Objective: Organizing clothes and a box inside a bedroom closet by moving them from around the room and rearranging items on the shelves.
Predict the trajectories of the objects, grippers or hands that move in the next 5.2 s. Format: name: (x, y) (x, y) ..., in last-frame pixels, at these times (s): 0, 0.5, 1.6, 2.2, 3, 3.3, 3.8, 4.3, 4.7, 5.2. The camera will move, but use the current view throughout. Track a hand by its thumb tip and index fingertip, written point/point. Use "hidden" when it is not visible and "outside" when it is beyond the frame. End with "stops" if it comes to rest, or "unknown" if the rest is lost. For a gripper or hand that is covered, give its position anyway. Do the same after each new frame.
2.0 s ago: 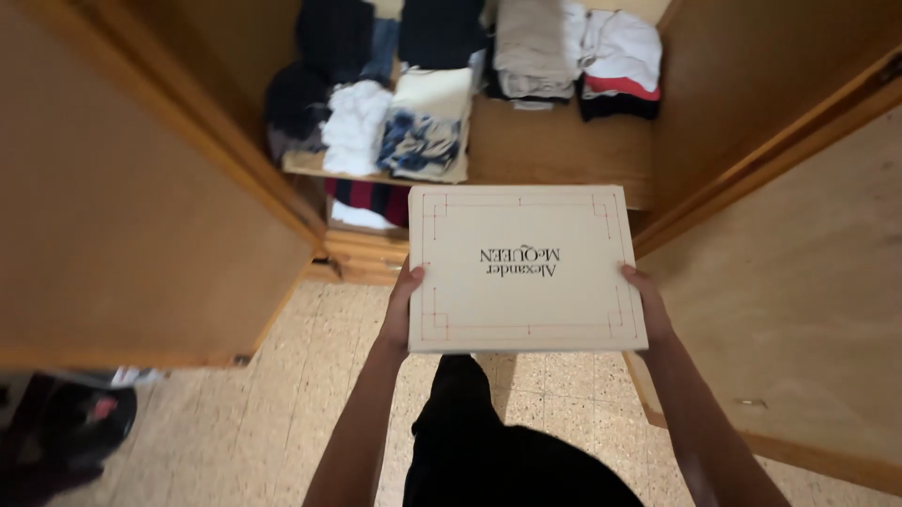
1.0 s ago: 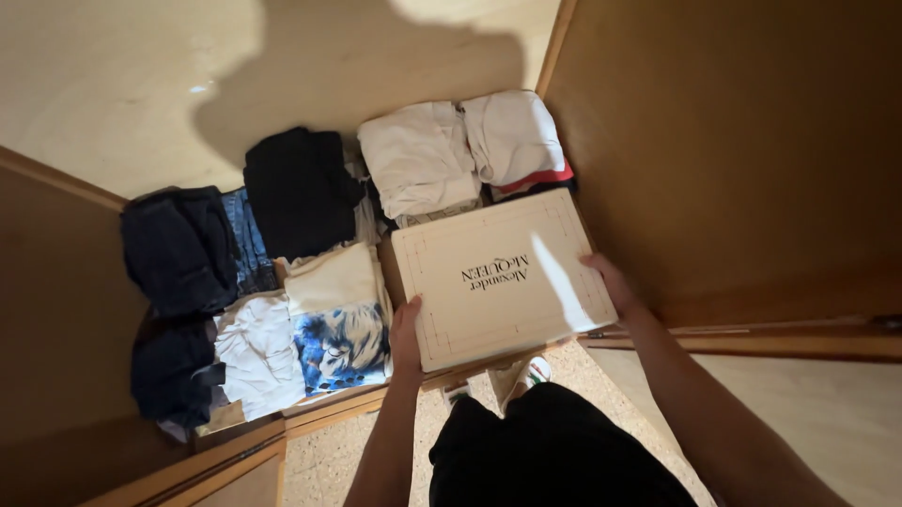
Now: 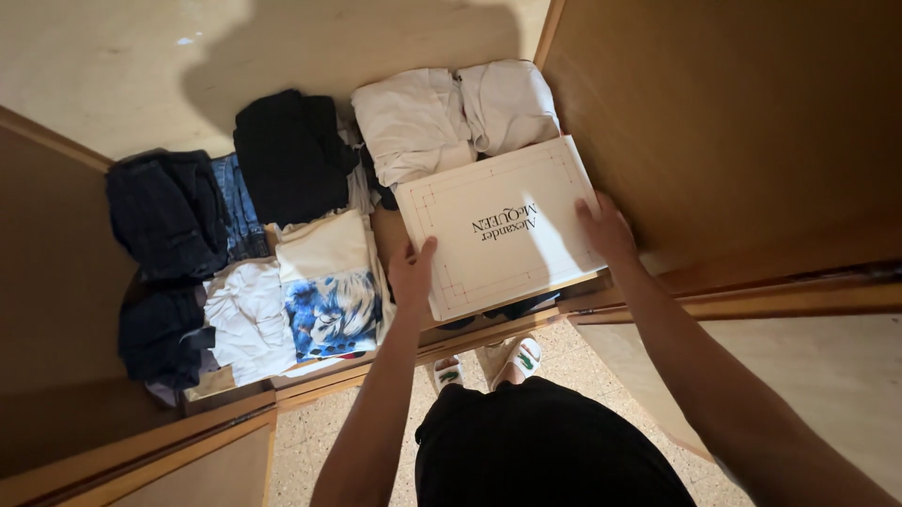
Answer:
white Alexander McQueen shoebox: (503, 227) (504, 234) (507, 231) (502, 228) (508, 224) (505, 223) (511, 218) (522, 224) stops
folded cream shirt with blue print: (328, 287) (328, 287) (328, 287) (328, 287) (328, 287) (328, 287) (328, 287) (369, 277) (368, 293) (373, 291)
left hand: (430, 241)/(417, 237) (425, 237)/(424, 246) (426, 236)/(424, 268) (430, 237)/(426, 264) (441, 245)/(416, 232) (441, 248)/(425, 240) (434, 251)/(409, 243) (391, 308)/(364, 289) (366, 319)/(320, 305) (360, 319)/(323, 301)
right hand: (578, 202)/(590, 194) (570, 205)/(593, 211) (577, 199)/(583, 198) (576, 194)/(584, 190) (567, 205)/(585, 183) (562, 206)/(580, 180) (567, 201)/(578, 179) (437, 329)/(437, 306) (392, 324)/(406, 285) (409, 305)/(419, 278)

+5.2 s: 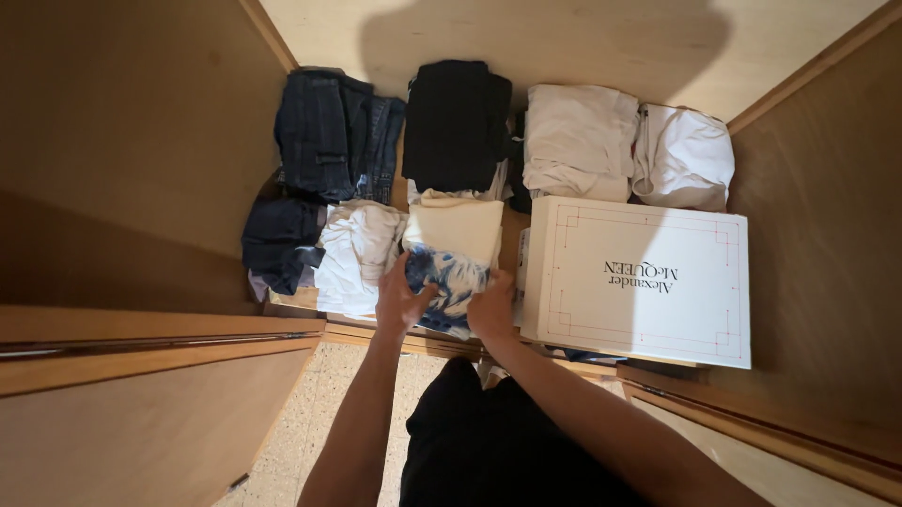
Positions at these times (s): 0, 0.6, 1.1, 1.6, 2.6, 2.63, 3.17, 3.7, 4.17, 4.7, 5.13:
white Alexander McQueen shoebox: (640, 280) (640, 280) (640, 280) (640, 280) (640, 280) (640, 280) (640, 280) (601, 260) (592, 261) (575, 272) (571, 268)
folded cream shirt with blue print: (451, 263) (451, 253) (450, 242) (449, 247) (447, 272) (447, 272) (439, 250) (386, 233) stops
small wrinkled white garment: (357, 256) (357, 256) (340, 224) (328, 230) (348, 240) stops
left hand: (433, 287)/(405, 252) (429, 269)/(416, 250) (396, 267)/(392, 226) (393, 272)/(387, 225) (473, 238)/(469, 207) (474, 238)/(469, 207) (522, 252)/(505, 230) (536, 251)/(507, 225) (526, 248)/(515, 238) (512, 212)/(498, 173) (508, 195)/(498, 179)
right hand: (478, 293)/(499, 272) (481, 261)/(495, 272) (412, 288)/(436, 243) (423, 281)/(455, 244) (433, 289)/(467, 262) (433, 288)/(466, 260) (468, 305)/(477, 289) (607, 324)/(621, 335) (601, 312)/(595, 319) (593, 321)/(610, 338) (589, 319)/(602, 328)

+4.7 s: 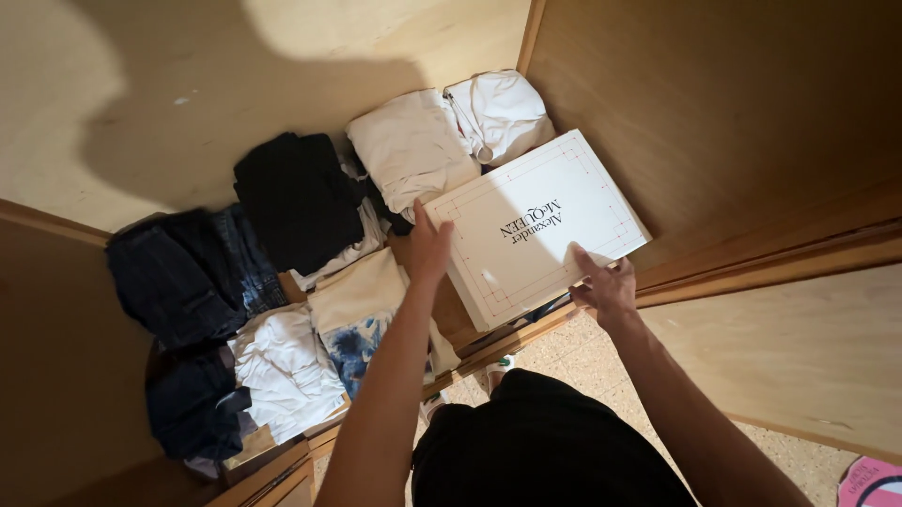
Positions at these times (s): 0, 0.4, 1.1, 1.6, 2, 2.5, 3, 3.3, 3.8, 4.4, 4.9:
white Alexander McQueen shoebox: (534, 227) (529, 225) (525, 228) (521, 219) (517, 212) (516, 209) (529, 206) (522, 209) (493, 176) stops
stack of folded off-white clothes: (411, 149) (411, 149) (411, 149) (411, 149) (411, 149) (411, 149) (411, 149) (411, 149) (411, 149) (354, 125) (360, 115)
stack of folded white and red clothes: (499, 115) (499, 115) (499, 115) (499, 115) (499, 115) (499, 115) (499, 115) (499, 115) (499, 115) (455, 92) (460, 72)
left hand: (449, 221)/(413, 201) (434, 211)/(417, 207) (428, 211)/(424, 210) (430, 197)/(425, 198) (425, 195)/(420, 195) (437, 222)/(400, 215) (457, 230)/(434, 223) (411, 202)/(393, 213) (379, 191)/(383, 224) (439, 160)/(426, 131) (433, 148)/(428, 138)
right hand: (578, 251)/(603, 253) (574, 252)/(590, 251) (571, 247)/(581, 252) (569, 242)/(583, 253) (573, 235)/(584, 244) (568, 229)/(587, 236) (582, 231)/(604, 245) (581, 249)/(593, 267) (518, 214)/(495, 233) (427, 131)/(423, 141) (447, 93)/(449, 127)

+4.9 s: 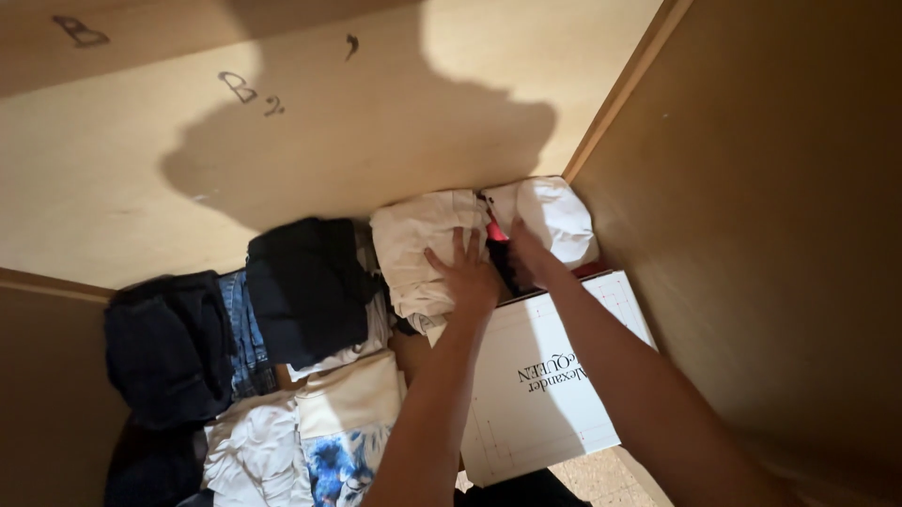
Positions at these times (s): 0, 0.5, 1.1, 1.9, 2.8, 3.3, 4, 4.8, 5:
folded cream shirt with blue print: (350, 432) (350, 432) (350, 432) (350, 432) (350, 432) (350, 432) (350, 432) (414, 491) (422, 493)
stack of folded off-white clothes: (434, 255) (442, 256) (435, 268) (450, 287) (457, 271) (496, 271) stops
stack of folded white and red clothes: (545, 225) (556, 232) (544, 233) (594, 238) stops
stack of folded black clothes: (309, 290) (309, 290) (309, 290) (309, 290) (309, 290) (309, 290) (347, 313) (359, 368) (359, 368)
left hand: (489, 272)/(485, 255) (499, 272)/(495, 240) (489, 271)/(479, 247) (395, 274)/(397, 270) (402, 269)/(387, 261) (385, 273)/(372, 262) (318, 325)/(314, 340) (377, 472)/(340, 464) (394, 492)/(351, 485)
right hand: (517, 216)/(506, 240) (500, 220)/(494, 230) (497, 215)/(492, 223) (493, 236)/(492, 236) (501, 209)/(490, 220) (481, 213)/(480, 205) (383, 291)/(390, 289) (434, 404)/(441, 394) (457, 436)/(464, 426)

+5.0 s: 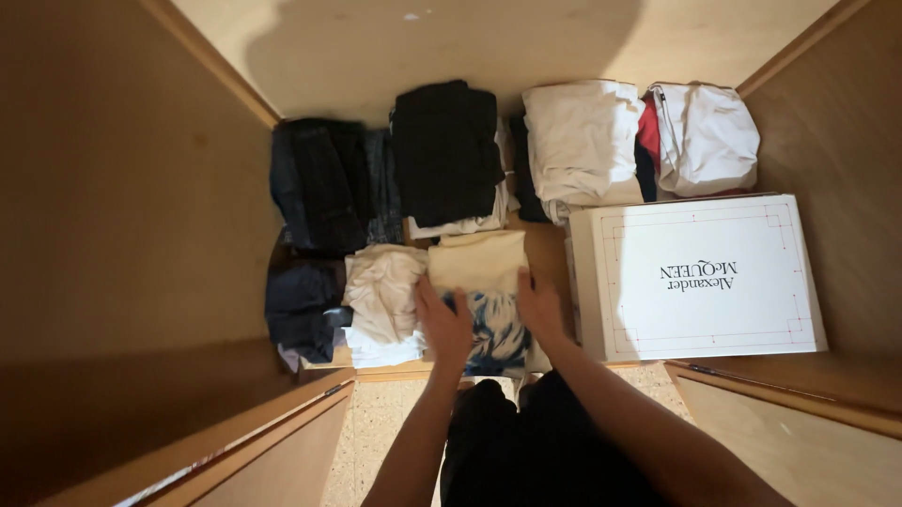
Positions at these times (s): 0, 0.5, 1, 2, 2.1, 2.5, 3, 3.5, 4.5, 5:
folded cream shirt with blue print: (482, 300) (512, 308) (509, 336) (506, 327) (506, 317) stops
small wrinkled white garment: (385, 301) (385, 301) (385, 301) (385, 301) (385, 301) (416, 302) (408, 306) (405, 308) (409, 304) (405, 313)
small dark navy garment: (306, 307) (306, 307) (306, 307) (306, 307) (306, 307) (306, 307) (306, 307) (311, 311) (295, 348) (295, 348)
left hand: (461, 290)/(422, 275) (512, 313)/(464, 280) (458, 315)/(429, 296) (464, 328)/(448, 302) (448, 332)/(438, 307) (406, 305)/(377, 281) (382, 298)/(366, 278) (351, 323)/(349, 308) (382, 272)/(378, 276) (417, 276)/(372, 261)
right hand: (523, 270)/(526, 270) (528, 296)/(553, 288) (525, 327)/(559, 307) (522, 331)/(554, 303) (504, 332)/(524, 309) (440, 304)/(442, 300) (418, 303)/(440, 282) (372, 339)/(353, 299) (395, 330)/(399, 330) (424, 346)/(420, 323)

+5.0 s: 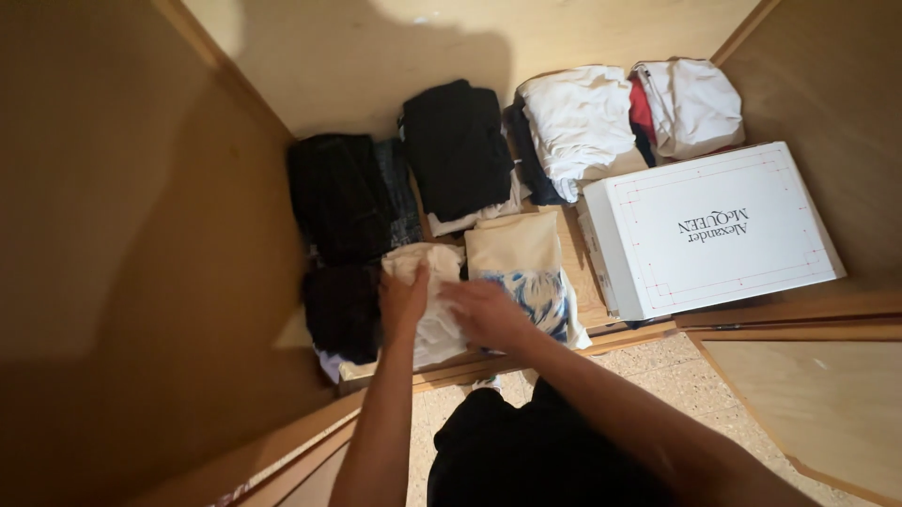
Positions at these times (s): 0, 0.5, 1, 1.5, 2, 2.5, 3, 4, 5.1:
folded cream shirt with blue print: (519, 277) (506, 284) (509, 291) (507, 297) (502, 301) (508, 293) (504, 289) (510, 283) (515, 279)
small wrinkled white garment: (426, 301) (414, 320) stops
left hand: (428, 263)/(382, 265) (501, 303)/(455, 284) (512, 308)/(461, 281) (502, 304)/(475, 286) (485, 306)/(465, 302) (494, 316)/(461, 310) (479, 315)/(465, 318) (552, 366)/(532, 307) (545, 351)/(529, 292)
right hand: (452, 315)/(442, 295) (527, 304)/(549, 285) (527, 302)/(557, 280) (521, 307)/(528, 283) (523, 304)/(539, 275) (535, 310)/(564, 287) (534, 318)/(553, 295) (575, 313)/(572, 297) (542, 320)/(562, 287)

